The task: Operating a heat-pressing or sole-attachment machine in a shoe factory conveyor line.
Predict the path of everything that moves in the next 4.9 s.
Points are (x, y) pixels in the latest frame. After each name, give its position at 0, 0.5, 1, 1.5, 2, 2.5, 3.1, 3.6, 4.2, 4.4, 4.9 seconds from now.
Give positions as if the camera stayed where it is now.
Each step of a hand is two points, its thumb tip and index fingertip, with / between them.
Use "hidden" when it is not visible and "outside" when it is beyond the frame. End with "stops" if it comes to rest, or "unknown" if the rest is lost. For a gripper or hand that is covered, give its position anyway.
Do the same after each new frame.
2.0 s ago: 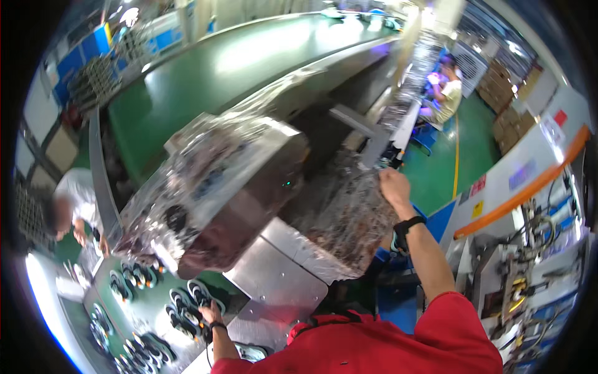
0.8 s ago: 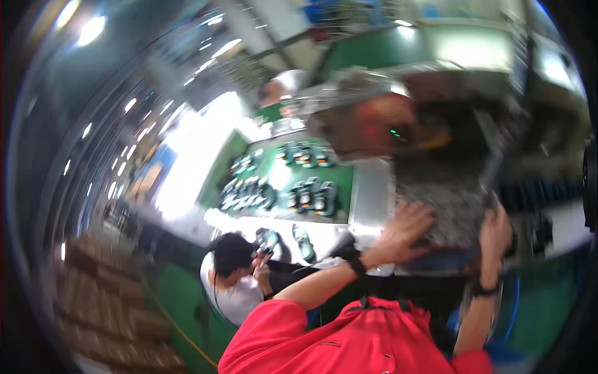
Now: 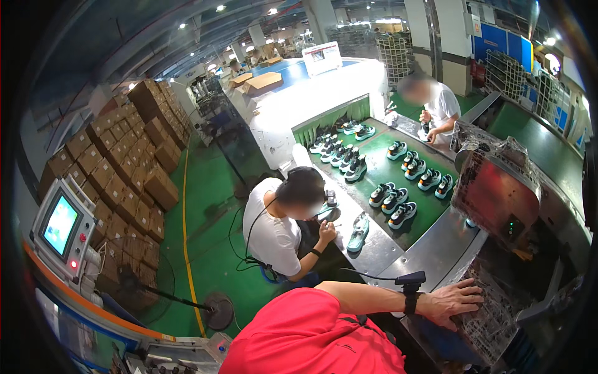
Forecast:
amber drink bottle: hidden outside (474, 345) (470, 300) (468, 302) (464, 304) (467, 304) (468, 300) (472, 302) (479, 311) (489, 333)
white bottle cap: hidden hidden (497, 336) (479, 280) (485, 282) (481, 285) (485, 287) (485, 277) (499, 270) (505, 261) (485, 283)
left hand: (449, 331)/(477, 308) (448, 332)/(476, 311) (490, 334)/(530, 312) (479, 291)/(485, 270) (475, 292)/(494, 280) (471, 288)/(491, 282) (475, 294)/(491, 284) (486, 284)/(487, 263) (494, 280)/(503, 264) (504, 263)/(502, 264) (485, 286)/(486, 284)
right hand: (455, 365)/(462, 360) outside (446, 351)/(481, 327) (449, 300)/(485, 291) (445, 304)/(480, 293) (444, 304)/(481, 297) (445, 304)/(482, 298) (448, 298)/(484, 297) (450, 300)/(485, 300) (453, 306)/(494, 307) (484, 319)/(525, 308)

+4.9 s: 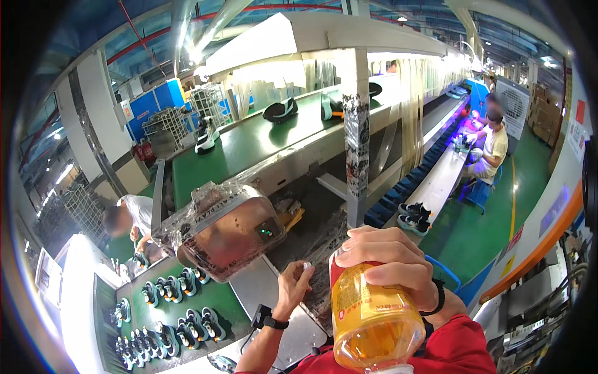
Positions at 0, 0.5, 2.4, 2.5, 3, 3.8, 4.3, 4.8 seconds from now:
amber drink bottle: (374, 309) (392, 300) (461, 289) (461, 289) (466, 285) (472, 279) (476, 275) (411, 290)
white bottle cap: (307, 266) (307, 266) (306, 264) (306, 264) (307, 265) (306, 264) (305, 263) (275, 275)
left hand: (311, 267)/(308, 264) (312, 267)/(307, 263) (310, 266)/(305, 263) (310, 266)/(305, 263) (310, 266)/(305, 264) (308, 264)/(305, 260) (307, 263)/(305, 259) (284, 286)/(276, 266)
right hand: (355, 310)/(361, 272) (370, 292)/(385, 261) (426, 254)/(472, 245) (427, 253)/(472, 244) (433, 251)/(475, 240) unknown

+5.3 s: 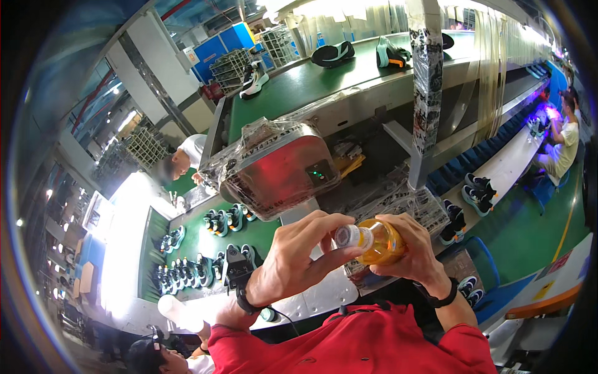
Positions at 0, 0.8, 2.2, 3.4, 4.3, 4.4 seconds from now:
amber drink bottle: (377, 242) (374, 245) (375, 248) (381, 258) (419, 275) (425, 271)
white bottle cap: (347, 237) (360, 233) (364, 232) (378, 241) (425, 256) (420, 251)
left hand: (356, 255)/(349, 221) (358, 252)/(375, 221) (364, 243)/(365, 228) (381, 253)/(375, 208) (442, 266)/(446, 214) (448, 264)/(449, 213)
right hand: (373, 266)/(383, 219) (370, 269)/(377, 223) (365, 272)/(378, 228) (369, 285)/(384, 238) (416, 304)/(412, 259) (421, 297)/(421, 255)

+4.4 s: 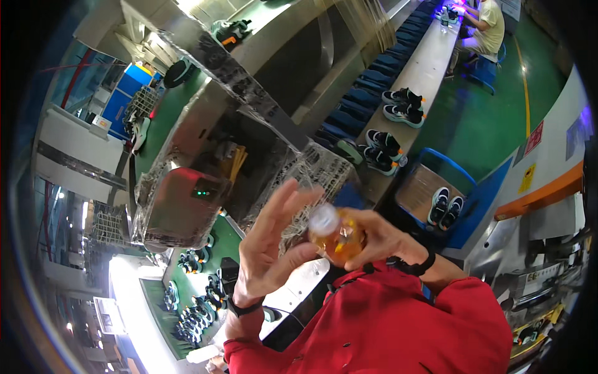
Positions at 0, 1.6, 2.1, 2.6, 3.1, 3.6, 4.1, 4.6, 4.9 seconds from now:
amber drink bottle: (339, 237) hidden hidden hidden hidden hidden (379, 181) stops
white bottle cap: (323, 220) hidden hidden hidden hidden hidden (378, 172) stops
black and mint sneaker: (140, 133) (140, 133) (140, 133) (140, 133) (126, 116) (389, 317) outside hidden (523, 350)
black and mint sneaker: hidden hidden hidden hidden hidden (527, 330) (527, 330) (529, 324) (506, 351)
left hand: (315, 247)/(291, 188) outside (281, 227)/(275, 206) (316, 230)/(312, 208) (288, 241)/(287, 215) (349, 352)/(393, 273) (503, 366)/(515, 346) (523, 328)/(531, 315) (506, 347)/(510, 338)
right hand: (347, 266)/(328, 221) (382, 119)/(383, 101) (135, 132)/(125, 133) (144, 115)/(137, 129) (135, 114)/(138, 91) (379, 350)/(446, 316) outside unknown

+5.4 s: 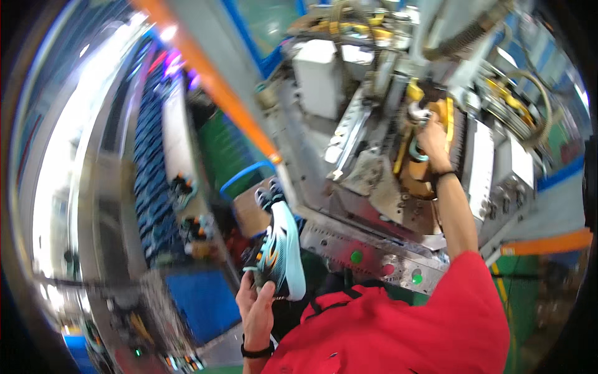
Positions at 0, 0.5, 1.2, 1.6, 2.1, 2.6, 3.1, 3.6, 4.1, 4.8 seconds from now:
black and mint sneaker: (278, 252) (293, 315) (235, 372) (211, 372) hidden hidden hidden hidden hidden hidden
black and mint sneaker: (70, 275) (70, 275) (70, 275) (70, 275) (88, 314) (106, 369) (374, 279) (507, 246) (508, 193) (425, 143)
black and mint sneaker: hidden hidden hidden hidden hidden hidden (528, 250) (528, 250) (479, 146) (263, 270)
left hand: (271, 282)/(263, 263) (291, 331)/(285, 322) (237, 373)/(239, 371) (213, 372)/outside (223, 360)/(221, 356) outside/(146, 354) (358, 319)/(348, 272) (458, 170)/(445, 156) (429, 153)/(425, 154) (263, 296)/(257, 282)
right hand: (424, 127)/(434, 119) (354, 230)/(353, 228) (92, 296)/(89, 291) (76, 306)/(74, 291) (83, 324)/(75, 313) unknown

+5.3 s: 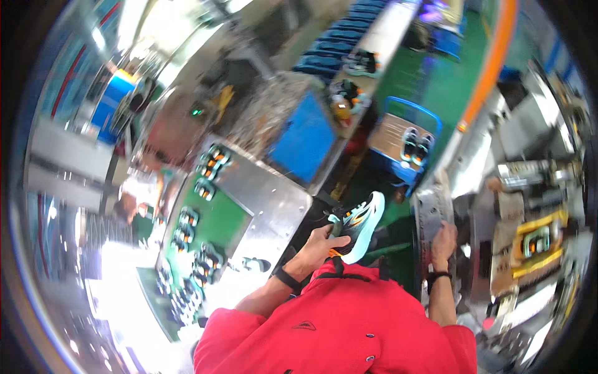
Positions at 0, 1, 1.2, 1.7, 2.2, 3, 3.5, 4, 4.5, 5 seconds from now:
black and mint sneaker: (358, 226) (235, 207) (234, 208) (234, 208) (234, 208) (234, 208) (234, 208) (234, 208) hidden hidden
black and mint sneaker: (148, 93) (148, 93) (148, 93) (148, 93) (148, 93) (148, 93) (153, 85) (178, 46) (467, 186) (520, 318)
left hand: (346, 238)/(348, 228) (245, 210)/(236, 214) (260, 205)/(252, 200) (312, 229)/(311, 219) (290, 155)/(288, 141) (267, 123)/(263, 116) (269, 132)/(264, 122) (223, 124)/(238, 117) (454, 163)/(470, 180) (535, 255)/(536, 230)
right hand: (441, 230)/(443, 222) (352, 177)/(349, 173) (301, 179)/(299, 176) (244, 220)/(242, 215) (242, 228)/(219, 223) (146, 95)/(133, 98) (157, 84)/(152, 74) (165, 13)/(167, 9) (515, 199)/(520, 171) (510, 328)/(519, 330)

